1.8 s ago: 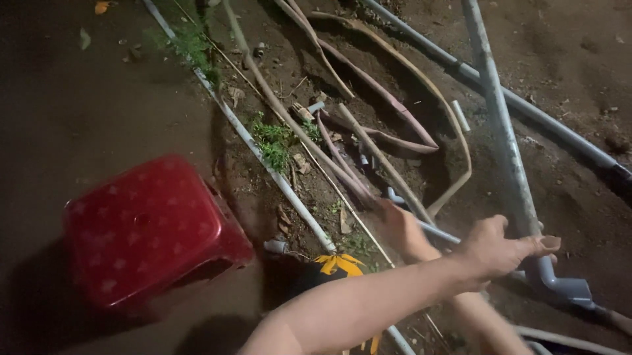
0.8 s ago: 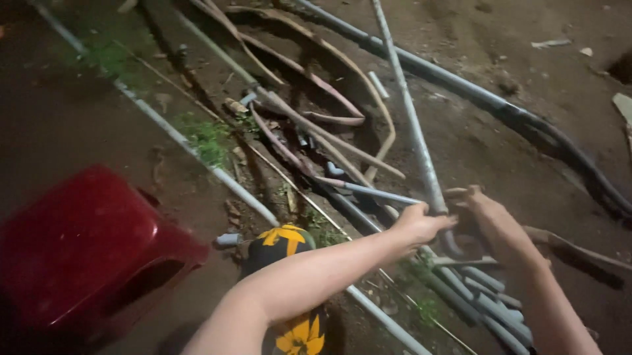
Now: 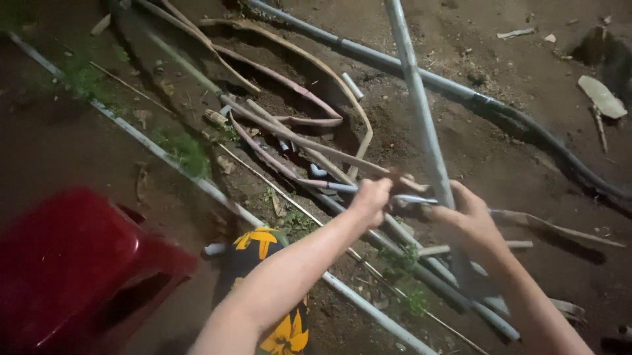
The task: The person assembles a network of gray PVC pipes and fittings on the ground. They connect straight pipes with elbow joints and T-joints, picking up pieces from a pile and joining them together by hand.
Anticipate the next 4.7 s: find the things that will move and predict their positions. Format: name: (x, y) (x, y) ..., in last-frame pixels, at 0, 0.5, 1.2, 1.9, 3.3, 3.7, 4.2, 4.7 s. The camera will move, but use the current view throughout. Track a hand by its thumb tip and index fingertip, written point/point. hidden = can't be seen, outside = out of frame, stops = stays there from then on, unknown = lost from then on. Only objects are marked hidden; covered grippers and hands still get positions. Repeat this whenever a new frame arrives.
gray PVC pipe with elbow end: (426, 128) (548, 202) (494, 294) (555, 339) (557, 347) outside (577, 311) (589, 340)
brownish flexible hose joined to a greenish pipe: (316, 146) (253, 108) (288, 118) (298, 133) (291, 125) (303, 126) (318, 130) (318, 127)
left hand: (394, 175)/(390, 177) (300, 116)/(308, 125) (350, 137)/(360, 152) (368, 160)/(368, 170) (365, 169)/(365, 182) (373, 160)/(375, 174) (408, 168)/(399, 167) (410, 176)/(401, 174)
right hand: (430, 216)/(435, 192) (540, 284)/(564, 266) (440, 251)/(439, 219) (436, 251)/(430, 224) (436, 267)/(430, 240) (444, 254)/(440, 232) (474, 236)/(465, 215) (473, 252)/(462, 227)

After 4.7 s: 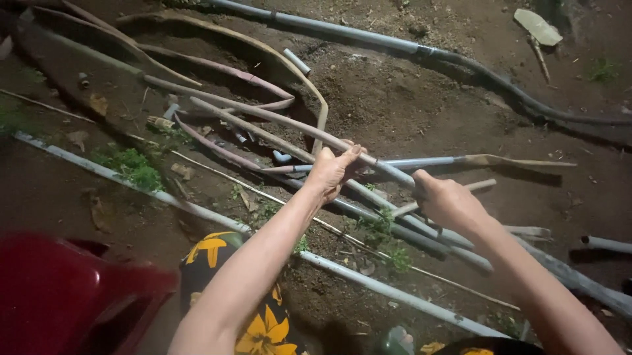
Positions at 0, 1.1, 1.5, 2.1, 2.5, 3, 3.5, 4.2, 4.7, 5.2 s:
gray PVC pipe with elbow end: (543, 260) (563, 300) (552, 285) (539, 264) (547, 262) (543, 271) (558, 296) (564, 298) (552, 291) (547, 253)
brownish flexible hose joined to a greenish pipe: (259, 112) (260, 124) (259, 122) (261, 123) (261, 121) (262, 121) (263, 119) (268, 142) (274, 139) (264, 147)
left hand: (362, 143)/(354, 143) (364, 150)/(355, 148) (363, 144)/(355, 146) (361, 139)/(359, 145) (364, 148)/(356, 152) (361, 158)/(350, 159) (364, 161)/(356, 164) (369, 170)/(359, 177) (376, 190)/(369, 194) (373, 184)/(368, 178)
right hand: (433, 204)/(419, 182) (428, 213)/(421, 195) (431, 203)/(423, 181) (434, 196)/(425, 186) (437, 203)/(428, 195) (432, 211)/(423, 199) (423, 229)/(411, 210) (402, 201)/(404, 184) (386, 198)/(391, 190) (419, 205)/(414, 194)

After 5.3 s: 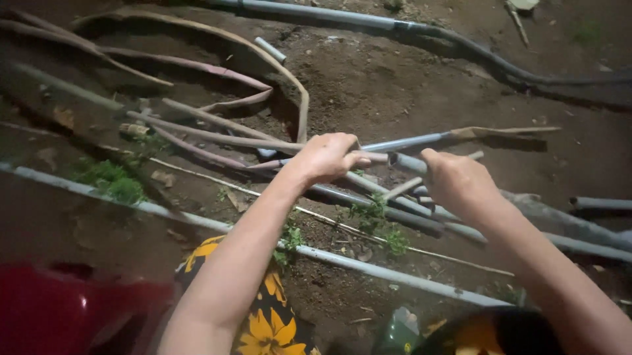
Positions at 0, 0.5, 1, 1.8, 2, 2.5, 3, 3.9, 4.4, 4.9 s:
gray PVC pipe with elbow end: (548, 215) (583, 221) (628, 151) outside (631, 167) (620, 152) (610, 151) (607, 150) (594, 153) (586, 159)
brownish flexible hose joined to a greenish pipe: (247, 142) (268, 154) (280, 152) (294, 154) (295, 144) (303, 140) (299, 146) (292, 154) (280, 164) (276, 163)
left hand: (366, 162)/(356, 159) (406, 204)/(388, 181) (425, 187)/(408, 174) (427, 174)/(428, 165) (426, 160)/(425, 151) (428, 156)/(427, 137) (429, 159)/(427, 142) (424, 160)/(422, 147) (418, 173)/(418, 167) (411, 168)/(409, 154)
right hand: (427, 181)/(422, 172) (412, 194)/(410, 193) (496, 159)/(503, 162) (524, 151)/(524, 158) (522, 151)/(525, 152) (529, 146)/(530, 146) (523, 146)/(526, 141) (514, 148)/(519, 143) (500, 164)/(498, 154) (490, 162)/(491, 153)

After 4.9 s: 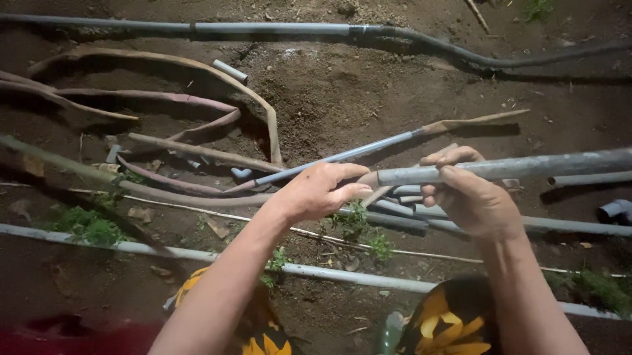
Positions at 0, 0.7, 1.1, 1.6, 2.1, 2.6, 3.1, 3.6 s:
gray PVC pipe with elbow end: (533, 167) (532, 170) (531, 172) (526, 171) (520, 176) (529, 183) (535, 182) (538, 182)
brownish flexible hose joined to a greenish pipe: (232, 202) (231, 206) (231, 209) (238, 198) (238, 205) (239, 211) (239, 220) (241, 216)
left hand: (369, 190)/(370, 172) (372, 200)/(372, 191) (369, 203)/(375, 187) (368, 189)/(375, 180) (367, 186)/(370, 188) (373, 204)/(374, 197) (379, 217)/(364, 208) (378, 217)/(367, 207)
right hand: (444, 176)/(443, 168) (448, 180)/(449, 174) (443, 183)/(443, 179) (447, 179)/(445, 171) (440, 189)/(432, 172) (444, 195)/(439, 180) (442, 197)/(435, 186) (441, 194)/(434, 185)

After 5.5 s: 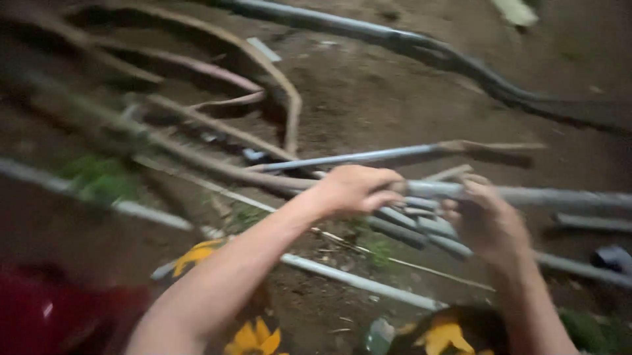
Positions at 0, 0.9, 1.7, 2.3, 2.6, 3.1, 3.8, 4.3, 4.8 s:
gray PVC pipe with elbow end: (553, 198) (563, 195) (572, 212) (559, 220) (559, 220) (559, 220) (559, 220) (570, 188) (334, 154)
brownish flexible hose joined to a greenish pipe: (267, 181) (327, 184) (327, 196) (423, 207) (433, 199) (456, 206) (393, 212) (454, 231) (454, 231)
left hand: (403, 206)/(405, 196) (406, 200)/(411, 179) (403, 201)/(402, 192) (395, 216)/(400, 200) (376, 242)/(381, 227) (377, 245)/(385, 231) (359, 261)/(365, 249) (365, 233)/(388, 216) (394, 225)/(413, 216)
right hand: (471, 191)/(469, 183) (472, 182)/(473, 178) (501, 180)/(472, 194) (409, 173)/(415, 173) (406, 209)/(408, 206) (421, 202)/(427, 205) (446, 192)/(440, 201) (470, 190)/(468, 193) (392, 243)/(384, 229)

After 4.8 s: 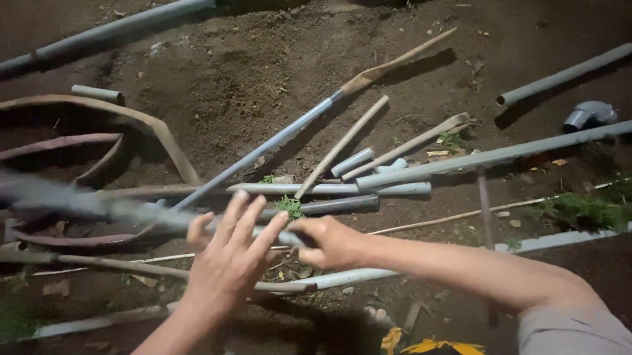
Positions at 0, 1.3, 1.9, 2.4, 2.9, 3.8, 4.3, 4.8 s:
gray PVC pipe with elbow end: (99, 204) (127, 246) (129, 252) (126, 252) (129, 255) (72, 237) (288, 86) (465, 76)
long straight gray PVC pipe: (509, 153) (509, 153) (505, 151) (502, 153) (503, 158) (481, 160) stops
left hand: (269, 232)/(281, 213) (234, 228)/(240, 213) (240, 226)/(244, 210) (239, 228)/(243, 208) (240, 230)/(252, 210) (248, 231)/(256, 222) outside outside
right hand: (299, 244)/(286, 230) (386, 179)/(382, 176) (380, 191)/(380, 173) (380, 192)/(377, 171) (365, 192)/(356, 183) (327, 240)/(307, 215) (350, 188)/(343, 184) (408, 120)/(414, 138)

